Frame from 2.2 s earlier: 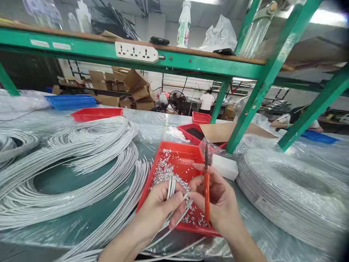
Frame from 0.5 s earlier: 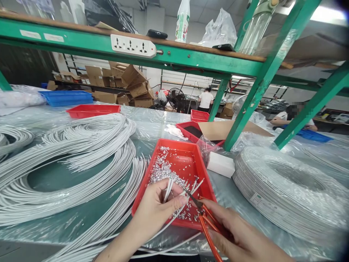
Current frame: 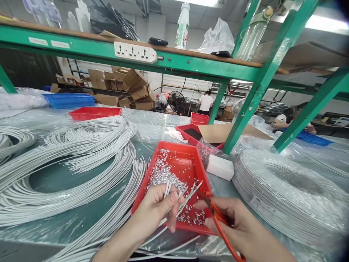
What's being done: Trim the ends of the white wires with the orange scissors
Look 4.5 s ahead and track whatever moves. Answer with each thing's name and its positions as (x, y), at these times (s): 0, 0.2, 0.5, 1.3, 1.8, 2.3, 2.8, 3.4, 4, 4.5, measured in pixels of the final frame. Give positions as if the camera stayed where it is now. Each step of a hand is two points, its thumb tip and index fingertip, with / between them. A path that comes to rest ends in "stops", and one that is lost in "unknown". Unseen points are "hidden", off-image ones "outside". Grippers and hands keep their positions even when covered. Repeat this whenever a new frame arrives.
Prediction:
orange scissors: (215, 215) (207, 198) (206, 196) (212, 202) (204, 200) (209, 208) (207, 199) (198, 217) (202, 214) (215, 215)
small bunch of white wires: (168, 207) (170, 209) (170, 214) (173, 212) (172, 211) (171, 219) (177, 225) (163, 212) (165, 208) (167, 209)
left hand: (182, 191)/(180, 208) (189, 201)/(183, 216) (189, 206)/(189, 212) (192, 205)/(185, 208) (192, 206)/(182, 213) (189, 206)/(181, 231) (202, 229)/(199, 253) (179, 193)/(177, 195) (182, 196)/(178, 196) (182, 191)/(181, 207)
right hand: (201, 221)/(194, 211) (185, 204)/(189, 210) (192, 194)/(199, 214) (190, 199)/(194, 210) (191, 195)/(198, 216) (185, 216)/(184, 211) (188, 192)/(187, 193) (197, 231)/(186, 201) (202, 226)/(191, 198) (195, 212)/(190, 209)

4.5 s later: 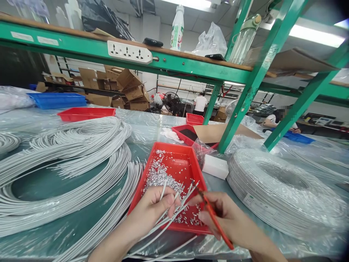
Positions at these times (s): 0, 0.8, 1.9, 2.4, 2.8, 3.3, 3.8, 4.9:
orange scissors: (213, 215) (197, 192) (196, 167) (193, 167) (197, 170) (194, 211) (215, 191) (212, 190)
left hand: (180, 192)/(179, 209) (186, 206)/(181, 220) (181, 189)/(177, 191) (180, 185)/(178, 189) (177, 185)/(176, 192) (179, 191)/(176, 197) (179, 191)/(176, 198) (176, 192)/(176, 200)
right hand: (192, 213)/(188, 209) (186, 187)/(189, 209) (194, 172)/(192, 168) (196, 167)/(196, 175) (194, 179)/(191, 161) (197, 233)/(190, 192) (207, 200)/(203, 174) (200, 207)/(197, 176)

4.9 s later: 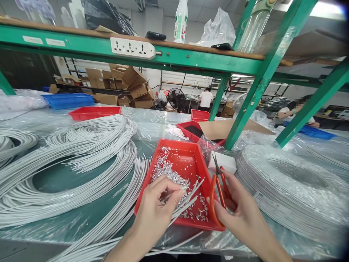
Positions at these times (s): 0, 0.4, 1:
orange scissors: (219, 187) (212, 191) (210, 188)
left hand: (182, 188)/(182, 196) (189, 193)/(186, 200) (192, 199)/(188, 208)
right hand: (206, 204)/(203, 172) (194, 197)/(197, 173) (188, 199)/(196, 169)

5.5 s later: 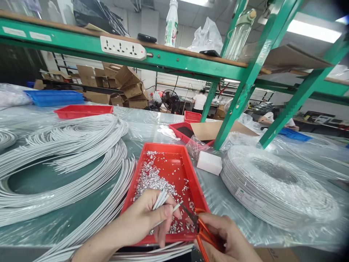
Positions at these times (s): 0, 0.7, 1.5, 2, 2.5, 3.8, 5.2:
orange scissors: (201, 229) (188, 184) (189, 174) (189, 205) hidden (183, 184) (185, 191)
small bunch of white wires: (161, 209) (157, 201) (153, 188) (149, 188) (152, 193) (154, 199) (151, 199)
left hand: (178, 203)/(173, 221) (172, 199)/(173, 208) (164, 178)/(168, 185) (162, 179)/(155, 187) (164, 186)/(160, 193) (169, 202)/(165, 205) (165, 191)/(165, 207)
right hand: (192, 236)/(183, 229) (179, 185)/(186, 203) (179, 180)/(178, 169) (186, 212)/(183, 189) unknown

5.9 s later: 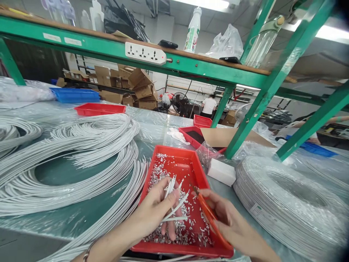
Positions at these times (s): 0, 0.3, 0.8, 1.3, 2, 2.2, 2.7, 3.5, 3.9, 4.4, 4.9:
orange scissors: (206, 210) (204, 220) (205, 222) (223, 213) (209, 194) (211, 194) (210, 191) (201, 221) (205, 224) (204, 224) (208, 198)
small bunch of white wires: (170, 204) (172, 206) (174, 205) (172, 205) (175, 207) (173, 208) (172, 204) (171, 205) (172, 207) (169, 209) (175, 211)
left hand: (181, 187)/(179, 193) (185, 193)/(180, 198) (188, 200)/(180, 201) (188, 198)/(184, 209) (193, 202)/(186, 206) (193, 200)/(187, 210) (182, 190)/(182, 196) (187, 197)/(180, 200) (188, 201)/(182, 203) (186, 200)/(180, 212) (192, 211)/(184, 216)
right hand: (205, 213)/(193, 193) (207, 234)/(194, 208) (211, 233)/(195, 208) (205, 216)/(202, 213) (193, 195)/(193, 206) (193, 193)/(195, 202) (198, 193)/(201, 200) (199, 247)/(187, 218) (205, 249)/(191, 211) (209, 238)/(195, 209) (190, 203)/(195, 215)

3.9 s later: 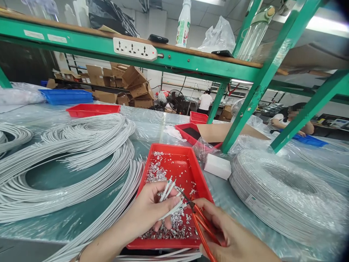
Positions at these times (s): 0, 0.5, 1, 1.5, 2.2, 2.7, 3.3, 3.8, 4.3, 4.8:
orange scissors: (200, 218) (199, 218) (202, 193) (203, 190) (199, 184) (202, 218) (198, 219) (221, 202) (199, 220) (217, 199)
small bunch of white wires: (166, 204) (163, 205) (169, 208) (168, 206) (168, 203) (167, 207) stops
left hand: (183, 197)/(177, 199) (180, 196)/(175, 208) (186, 206)/(179, 212) (186, 197)/(178, 205) (181, 189)/(177, 196) (185, 196)/(173, 200) (184, 197)/(174, 203) stops
right hand: (199, 242)/(185, 206) (204, 231)/(191, 205) (183, 198)/(189, 210) (182, 193)/(186, 202) (191, 189)/(188, 174) (203, 240)/(196, 199) (204, 240)/(191, 202) (213, 210)/(208, 181) (203, 244)/(190, 204) (207, 213)/(204, 182)

